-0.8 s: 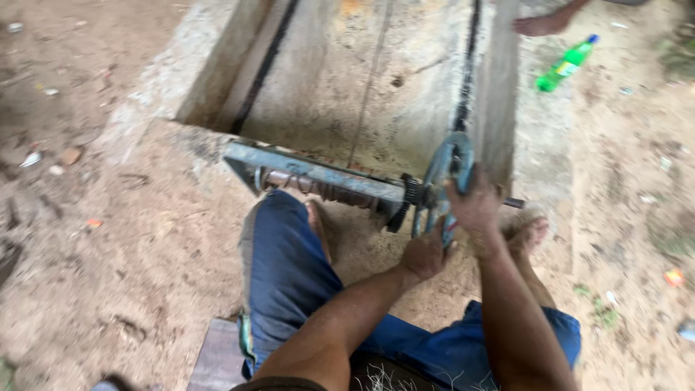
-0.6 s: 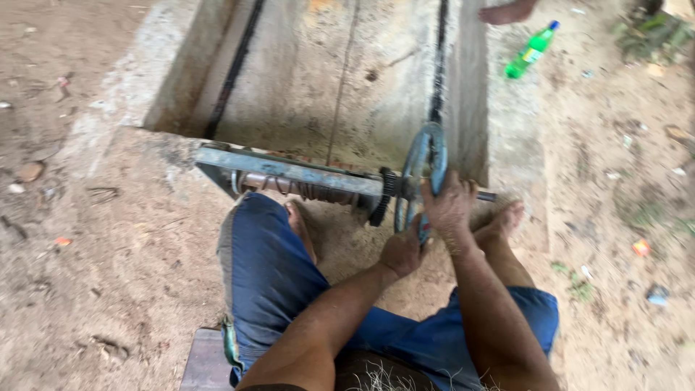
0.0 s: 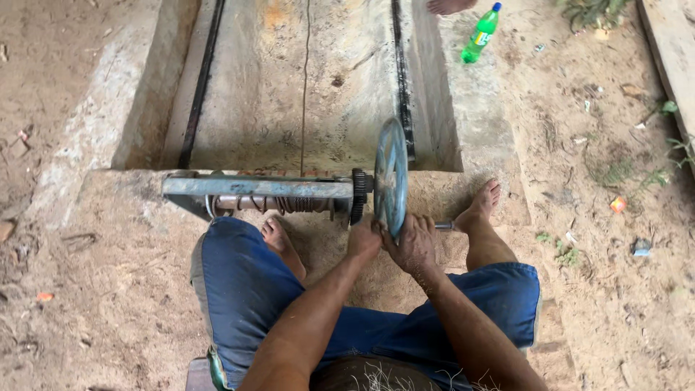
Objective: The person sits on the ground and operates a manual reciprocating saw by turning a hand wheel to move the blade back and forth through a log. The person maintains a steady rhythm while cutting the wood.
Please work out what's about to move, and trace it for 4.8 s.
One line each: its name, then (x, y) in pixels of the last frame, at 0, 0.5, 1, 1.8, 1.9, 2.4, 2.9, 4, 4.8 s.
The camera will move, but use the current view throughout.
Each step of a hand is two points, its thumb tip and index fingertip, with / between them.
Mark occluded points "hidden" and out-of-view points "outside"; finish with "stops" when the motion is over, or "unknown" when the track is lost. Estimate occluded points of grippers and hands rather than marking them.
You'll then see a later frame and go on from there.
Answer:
left hand: (378, 225)/(381, 222) (398, 158)/(390, 158) (421, 161)/(399, 153) (416, 194)/(397, 171) (415, 198)/(395, 176) (413, 213)/(392, 188) (410, 229)/(396, 199) (401, 251)/(395, 215) (410, 141)/(385, 148)
right hand: (384, 233)/(404, 218) (395, 252)/(407, 218) (397, 264)/(402, 223) (431, 148)/(422, 156) (418, 140)/(416, 146) (392, 159)/(403, 148) (393, 172)/(402, 165) (393, 199)/(407, 186) (398, 198)/(409, 184)

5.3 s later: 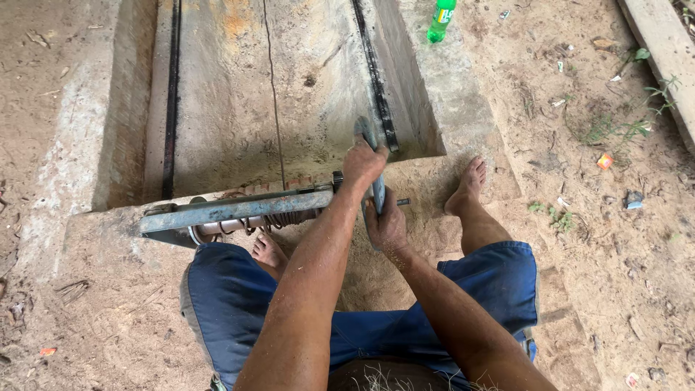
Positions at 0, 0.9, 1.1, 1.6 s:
left hand: (381, 144)/(368, 149) (382, 171)/(359, 154) (381, 173)/(358, 155) (385, 182)/(360, 159)
right hand: (370, 200)/(378, 189) (364, 223)/(375, 216) (364, 226)/(375, 217) (363, 233)/(365, 222)

